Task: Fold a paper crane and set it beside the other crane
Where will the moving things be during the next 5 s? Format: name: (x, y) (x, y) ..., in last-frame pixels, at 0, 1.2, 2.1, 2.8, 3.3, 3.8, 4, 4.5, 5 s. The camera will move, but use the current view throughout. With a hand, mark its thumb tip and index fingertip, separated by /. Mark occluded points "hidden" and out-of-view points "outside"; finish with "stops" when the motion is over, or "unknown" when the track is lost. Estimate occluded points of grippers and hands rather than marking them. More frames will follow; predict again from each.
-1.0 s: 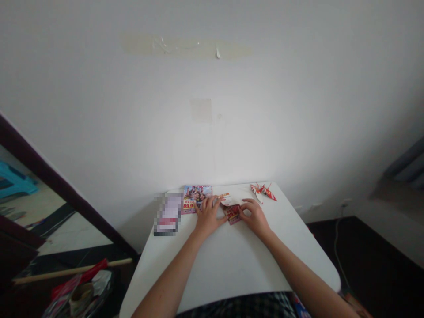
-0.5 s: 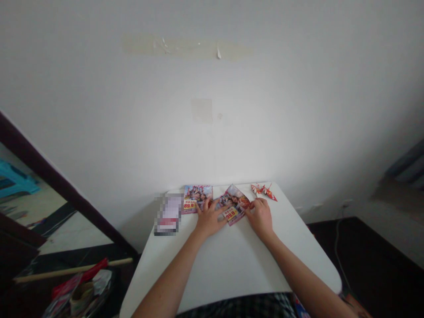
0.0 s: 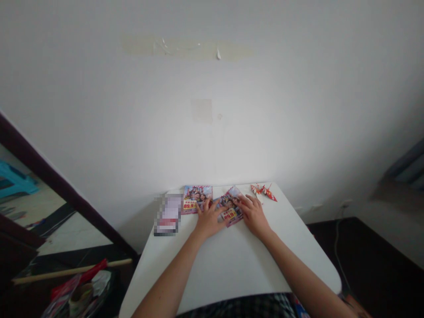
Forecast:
left hand: (230, 220)/(229, 208) (225, 227)/(226, 209) (227, 231)/(226, 208) (227, 221)/(226, 213) (222, 210)/(221, 215) (221, 213)/(224, 207) stops
right hand: (244, 212)/(235, 204) (238, 226)/(235, 213) (239, 220)/(235, 212) (239, 212)/(238, 211) (245, 208)/(243, 206) (243, 207)/(241, 204) (241, 210)/(239, 208) stops

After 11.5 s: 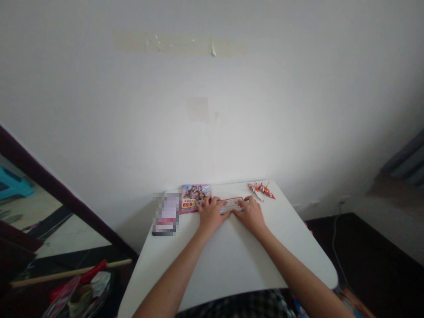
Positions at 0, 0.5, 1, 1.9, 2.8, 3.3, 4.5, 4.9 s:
left hand: (230, 212)/(227, 203) (223, 212)/(226, 203) (216, 213)/(222, 203) (222, 216)/(222, 206) (229, 220)/(230, 207) stops
right hand: (235, 210)/(238, 202) (241, 209)/(238, 200) (244, 208)/(237, 202) (244, 207)/(238, 203) (239, 211)/(236, 211) (234, 203)/(232, 203) (230, 193)/(229, 195) (231, 194)/(230, 194)

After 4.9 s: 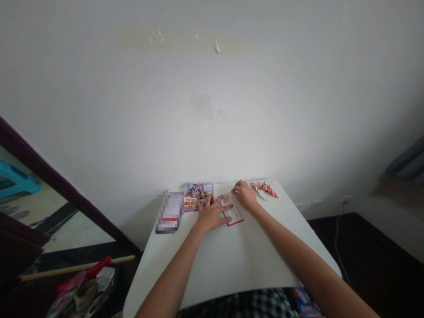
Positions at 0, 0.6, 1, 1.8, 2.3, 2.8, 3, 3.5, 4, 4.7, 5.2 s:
right hand: (233, 192)/(232, 193) (235, 202)/(234, 203) (239, 210)/(237, 210) (244, 219)/(242, 219) (242, 217)/(240, 218) (237, 205)/(235, 206) (235, 202)/(233, 203) (236, 205)/(235, 206) (233, 197)/(233, 198) stops

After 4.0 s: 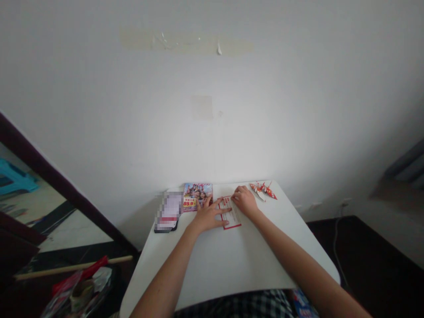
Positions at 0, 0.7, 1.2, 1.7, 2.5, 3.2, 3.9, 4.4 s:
left hand: (229, 224)/(230, 210) (229, 224)/(229, 209) (229, 224)/(230, 209) (228, 225)/(230, 209) (229, 225)/(230, 209) (226, 222)/(230, 206) (226, 219)/(226, 207) (226, 214)/(226, 203)
right hand: (233, 198)/(232, 199) (232, 195)/(231, 196) (232, 196)/(232, 197) (234, 203)/(234, 204) (241, 221)/(240, 223) (242, 222)/(238, 223) (243, 218)/(236, 210) (243, 218)/(238, 211)

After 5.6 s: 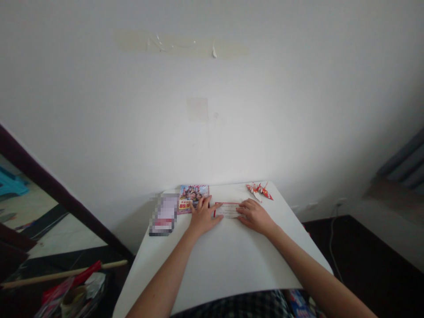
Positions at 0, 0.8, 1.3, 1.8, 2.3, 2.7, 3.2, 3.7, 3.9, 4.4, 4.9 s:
right hand: (239, 218)/(236, 213) (241, 209)/(239, 210) (236, 205)/(237, 207) (235, 205)/(235, 207) (235, 206)/(236, 206) (236, 204)/(237, 207) (236, 204)/(237, 206) (236, 204)/(236, 205) (235, 204)/(236, 205) (235, 203)/(236, 205) (237, 202)/(236, 201)

